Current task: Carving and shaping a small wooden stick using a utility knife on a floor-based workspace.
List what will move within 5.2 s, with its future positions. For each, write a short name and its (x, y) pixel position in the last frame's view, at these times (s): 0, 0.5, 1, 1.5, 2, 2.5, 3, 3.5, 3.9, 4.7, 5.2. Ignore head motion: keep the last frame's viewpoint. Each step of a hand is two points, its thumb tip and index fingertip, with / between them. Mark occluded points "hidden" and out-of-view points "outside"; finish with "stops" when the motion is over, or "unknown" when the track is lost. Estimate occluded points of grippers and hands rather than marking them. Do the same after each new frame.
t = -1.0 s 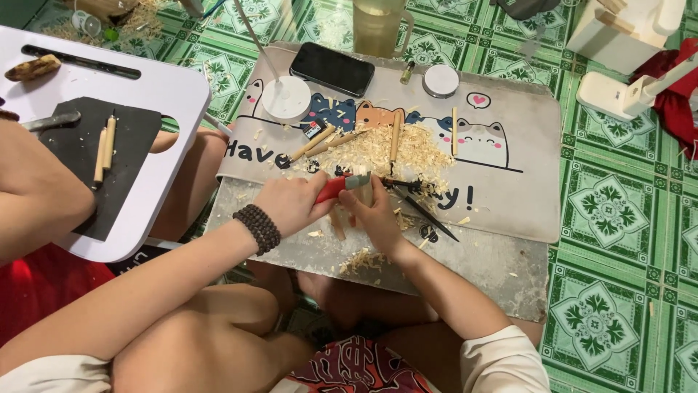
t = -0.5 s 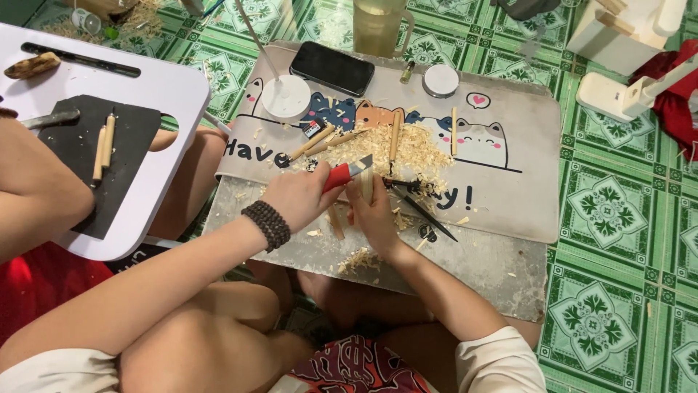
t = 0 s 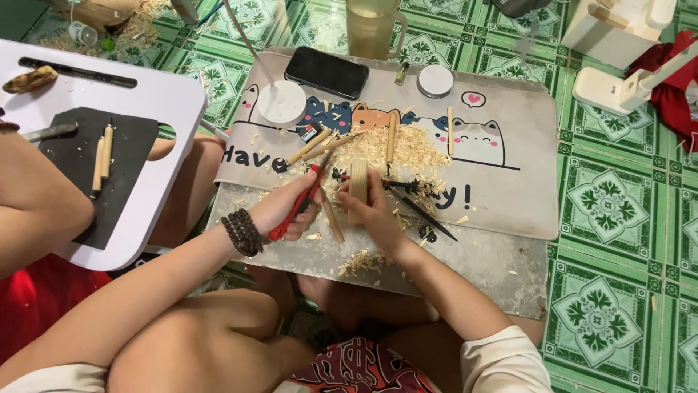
red utility knife: (302, 200) (322, 194) (334, 190) (334, 182) (330, 197) (328, 198) (334, 198) (333, 193) (332, 199) (328, 198) (332, 191)
left hand: (313, 169)/(322, 199) (325, 207)/(309, 198) (332, 206)/(316, 194) (336, 200)/(318, 188) (332, 212)/(316, 202) (329, 213)/(315, 201) (335, 213)/(319, 199) (337, 208)/(320, 197) (336, 213)/(321, 203) (329, 214)/(313, 204) (334, 206)/(316, 196)
right hand: (338, 199)/(350, 177) (340, 210)/(350, 170) (337, 199)/(349, 187) (344, 190)/(349, 194) (342, 197)/(341, 189) (346, 205)/(351, 173) (344, 194)/(347, 182) (344, 188)/(349, 184) (333, 211)/(340, 182) (332, 215)/(341, 183) (337, 193)/(340, 190)

